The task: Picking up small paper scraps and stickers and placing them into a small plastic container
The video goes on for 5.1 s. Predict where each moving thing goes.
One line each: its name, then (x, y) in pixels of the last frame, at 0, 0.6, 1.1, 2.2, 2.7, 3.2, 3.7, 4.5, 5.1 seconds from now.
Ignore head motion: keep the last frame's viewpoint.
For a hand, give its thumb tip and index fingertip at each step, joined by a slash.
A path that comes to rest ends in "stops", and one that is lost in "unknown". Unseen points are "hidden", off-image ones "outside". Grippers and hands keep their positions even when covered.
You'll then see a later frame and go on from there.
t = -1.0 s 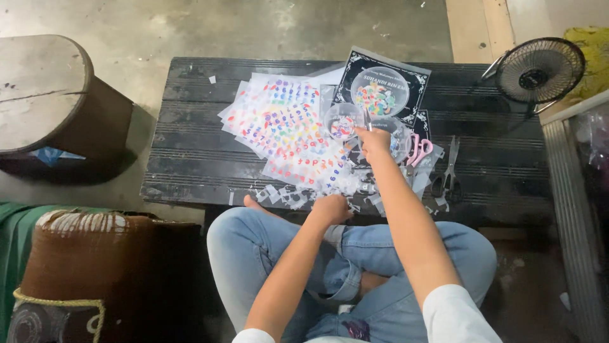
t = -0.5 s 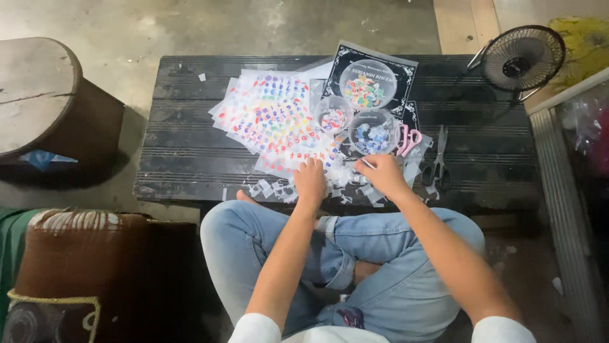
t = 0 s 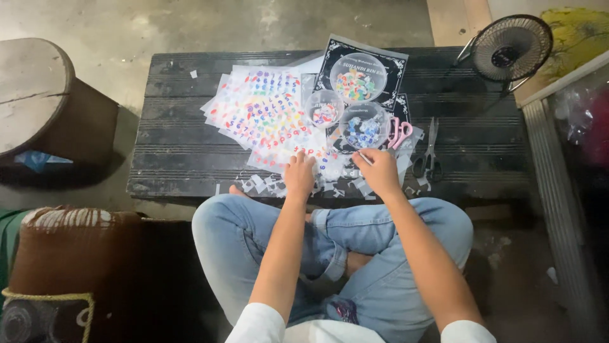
metal tweezers: (364, 157) (363, 157) (364, 157) (367, 154) (366, 156) (365, 156) (365, 155) (366, 156) (353, 150)
left hand: (309, 168)/(313, 163) (314, 170)/(306, 155) (304, 168)/(304, 157) (294, 153)/(286, 154) (291, 166)/(287, 148) (314, 174)/(315, 154) (307, 170)/(296, 163) (307, 164)/(303, 160) (307, 143)/(308, 141)

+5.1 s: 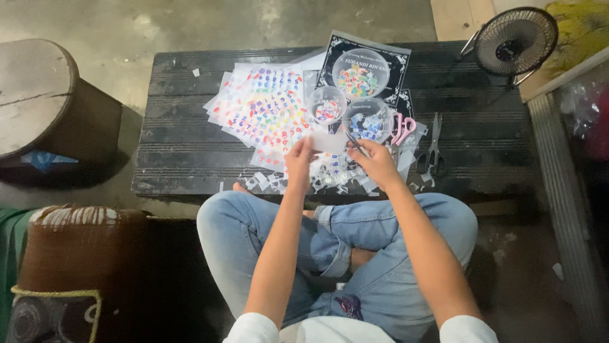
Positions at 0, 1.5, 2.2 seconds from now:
metal tweezers: (356, 145) (393, 167) (393, 167)
blank translucent backing sheet: (328, 143) (427, 132) (421, 129)
left hand: (310, 138)/(311, 136) (327, 164)/(324, 153) (341, 182)/(339, 177)
right hand: (348, 147)/(350, 143) (424, 145)/(423, 146) (426, 133)/(426, 134)

